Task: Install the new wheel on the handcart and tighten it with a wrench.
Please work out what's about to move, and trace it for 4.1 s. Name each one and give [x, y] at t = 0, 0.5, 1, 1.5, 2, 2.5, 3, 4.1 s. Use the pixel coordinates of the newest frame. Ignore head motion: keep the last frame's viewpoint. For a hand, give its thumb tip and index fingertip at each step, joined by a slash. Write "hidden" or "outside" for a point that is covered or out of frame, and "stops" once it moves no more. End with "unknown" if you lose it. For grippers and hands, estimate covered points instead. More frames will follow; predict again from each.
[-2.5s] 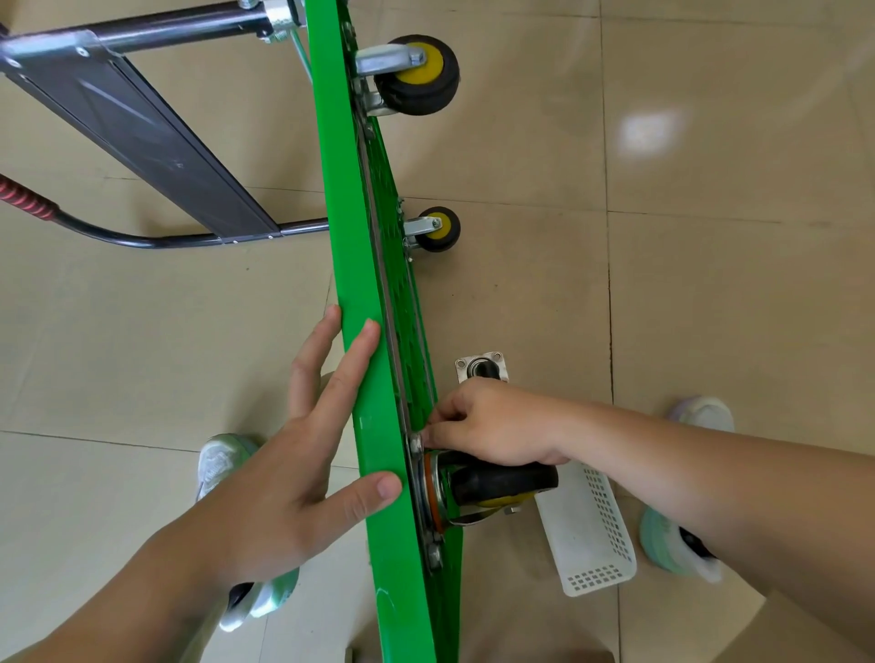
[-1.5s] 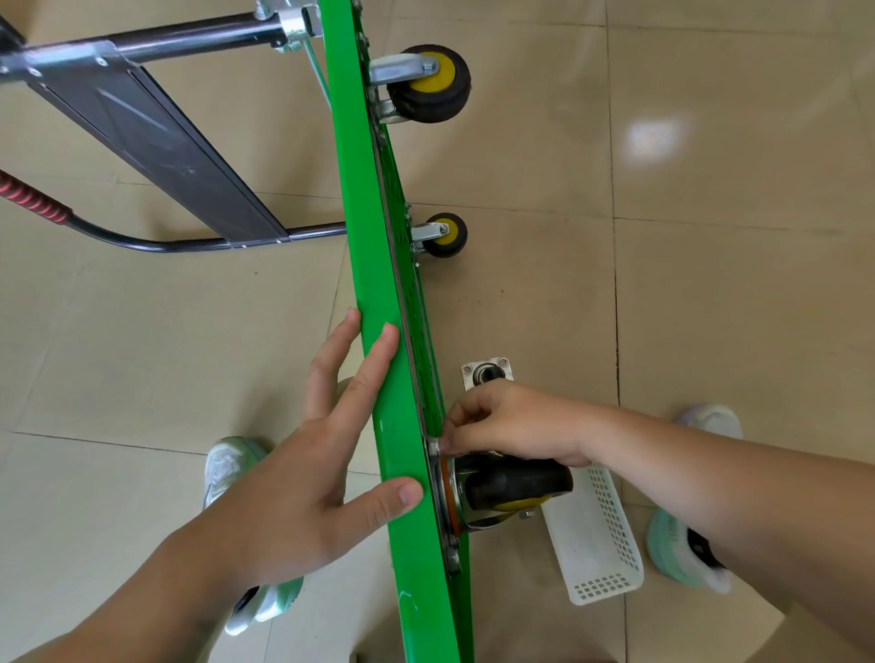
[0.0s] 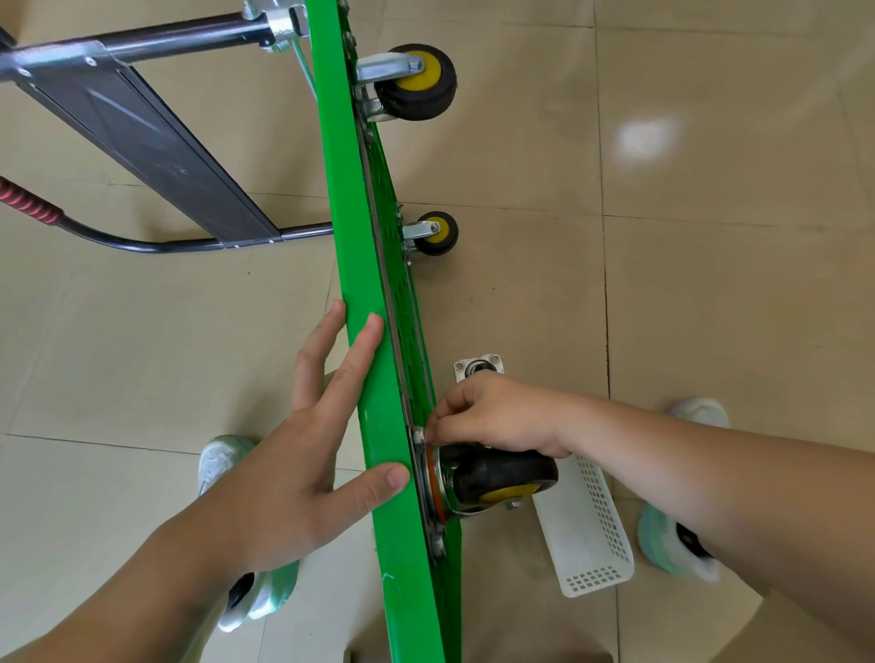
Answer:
silver open-end wrench: hidden hidden [553, 435] [553, 435] [565, 423] [609, 359] [459, 331] [412, 375]
left hand: [413, 473]/[373, 314] [408, 471]/[367, 323] [408, 494]/[375, 374] [407, 503]/[390, 410] [409, 505]/[395, 411] [412, 514]/[382, 393] [413, 515]/[353, 377] [421, 484]/[364, 366]
right hand: [418, 435]/[422, 438] [411, 429]/[416, 433] [521, 420]/[512, 411] [557, 467]/[563, 458] [562, 420]/[557, 423] [597, 333]/[579, 352] [434, 336]/[422, 316] [386, 396]/[371, 380]

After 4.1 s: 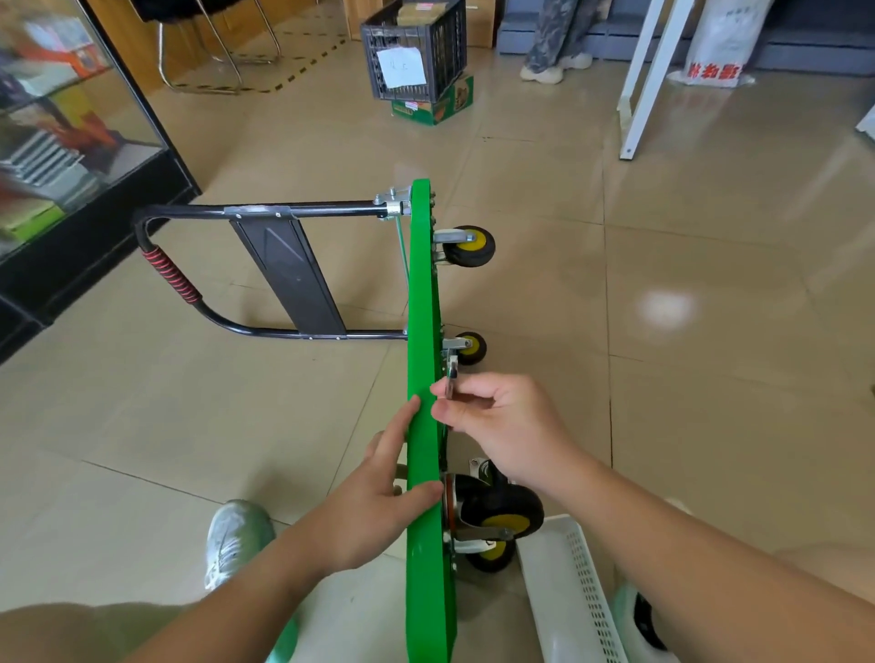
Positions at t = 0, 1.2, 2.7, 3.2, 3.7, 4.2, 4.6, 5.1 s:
silver open-end wrench: [450, 390] [464, 371] [455, 396] [447, 396] [461, 399] [467, 409] [453, 414] [453, 435]
left hand: [442, 477]/[419, 391] [443, 479]/[409, 388] [439, 496]/[423, 395] stops
right hand: [431, 405]/[428, 385] [453, 366]/[449, 345] [443, 405]/[442, 381] [437, 388]/[435, 366] [453, 368]/[459, 372] [458, 426]/[459, 398] [441, 431]/[438, 400] [436, 450]/[433, 423]

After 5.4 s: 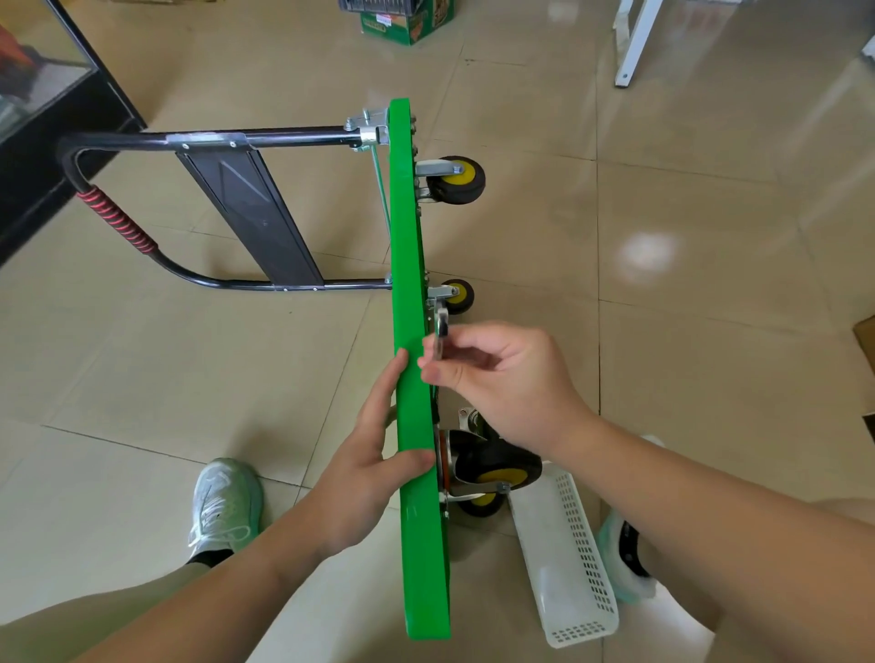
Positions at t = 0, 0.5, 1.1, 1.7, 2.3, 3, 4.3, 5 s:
silver open-end wrench: [439, 349] [448, 314] [447, 360] [442, 412] [436, 331] [447, 357] [440, 359] [455, 354]
right hand: [425, 372]/[422, 344] [437, 311]/[438, 296] [433, 381]/[432, 354] [431, 420]/[427, 394] [418, 317]/[417, 302] [430, 375]/[431, 349] [425, 337]/[425, 341] [443, 372]/[442, 346]

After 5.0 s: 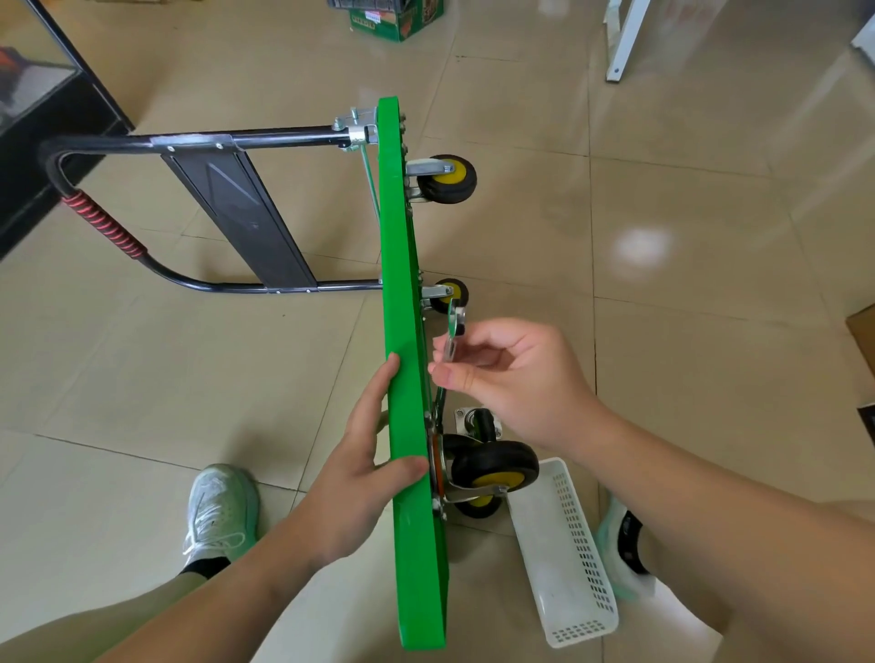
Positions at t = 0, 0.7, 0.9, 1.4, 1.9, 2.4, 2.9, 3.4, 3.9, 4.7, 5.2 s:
silver open-end wrench: [447, 358] [440, 364] [440, 380] [426, 356] [430, 340] [445, 333] [453, 375] [433, 396] [439, 347] [427, 339] [427, 346]
right hand: [435, 377]/[434, 351] [429, 385]/[425, 356] [428, 405]/[426, 375] [416, 381]/[415, 355] [419, 330]/[421, 320] [433, 313]/[438, 310] [443, 399]/[444, 369] [424, 400]/[426, 383] [427, 364]/[430, 343] [412, 333]/[416, 319] [413, 327]/[413, 328]

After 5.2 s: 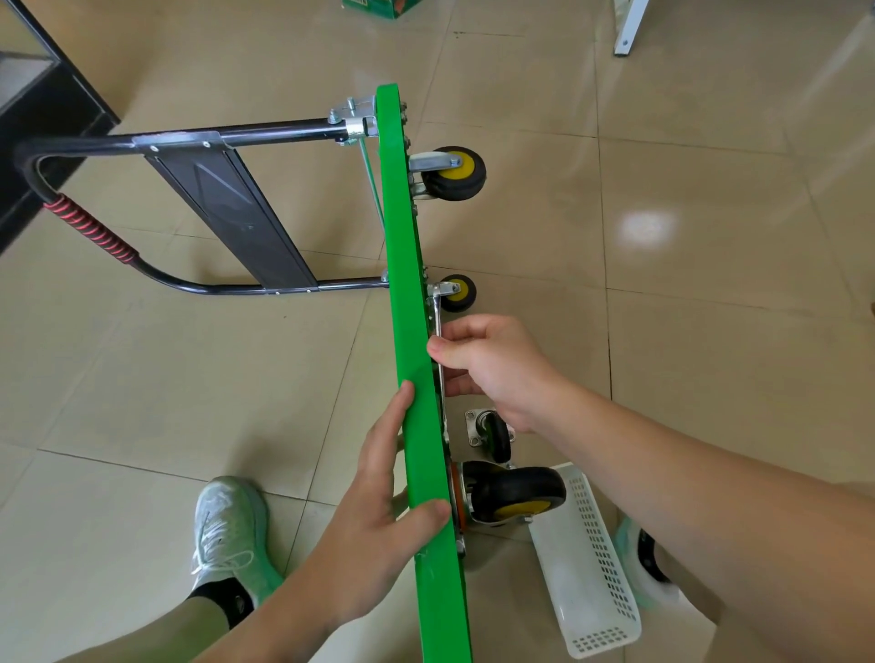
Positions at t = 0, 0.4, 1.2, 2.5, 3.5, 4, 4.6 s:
silver open-end wrench: [442, 366] [474, 381] [450, 394] [447, 368] [442, 370] [480, 350] [449, 381]
right hand: [425, 346]/[426, 346] [461, 396]/[465, 373] [436, 404]/[441, 386] [434, 339]/[435, 343] [426, 335]/[426, 348] [472, 326]/[471, 325] [441, 373]/[446, 366]

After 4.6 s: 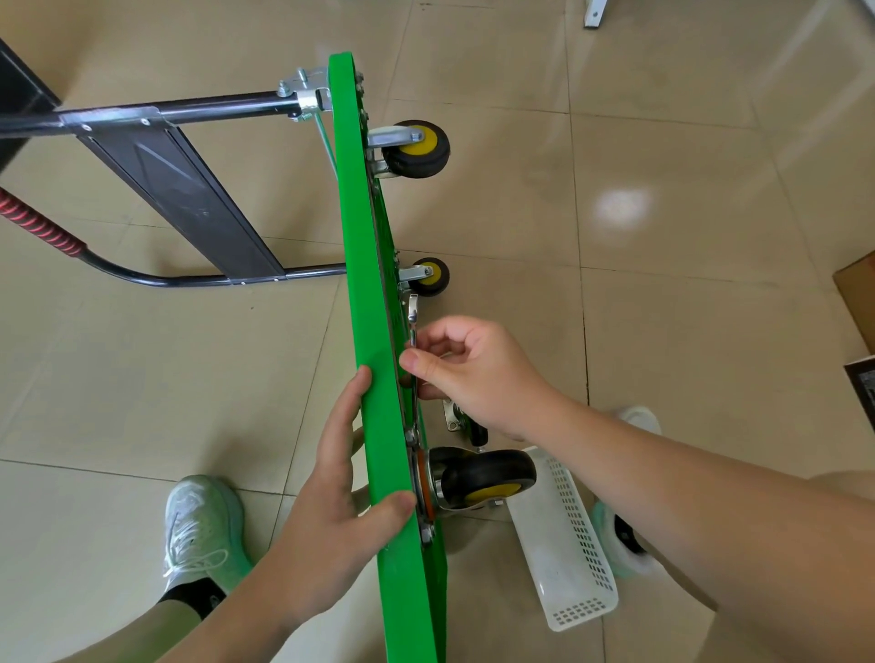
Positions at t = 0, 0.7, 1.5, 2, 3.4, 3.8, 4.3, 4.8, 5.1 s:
silver open-end wrench: [412, 366] [407, 370] [427, 357] [414, 356] [413, 350] [407, 359] [423, 382] [418, 338] [408, 362]
left hand: [412, 504]/[365, 375] [413, 501]/[363, 374] [397, 453]/[374, 354] [392, 443]/[372, 350] [384, 377]/[365, 290] stops
right hand: [403, 358]/[408, 351] [396, 356]/[400, 353] [419, 333]/[421, 340] [406, 352]/[406, 345] [402, 345]/[405, 334] [399, 373]/[403, 359] [413, 365]/[416, 371] [410, 334]/[412, 326] [400, 376]/[400, 356]

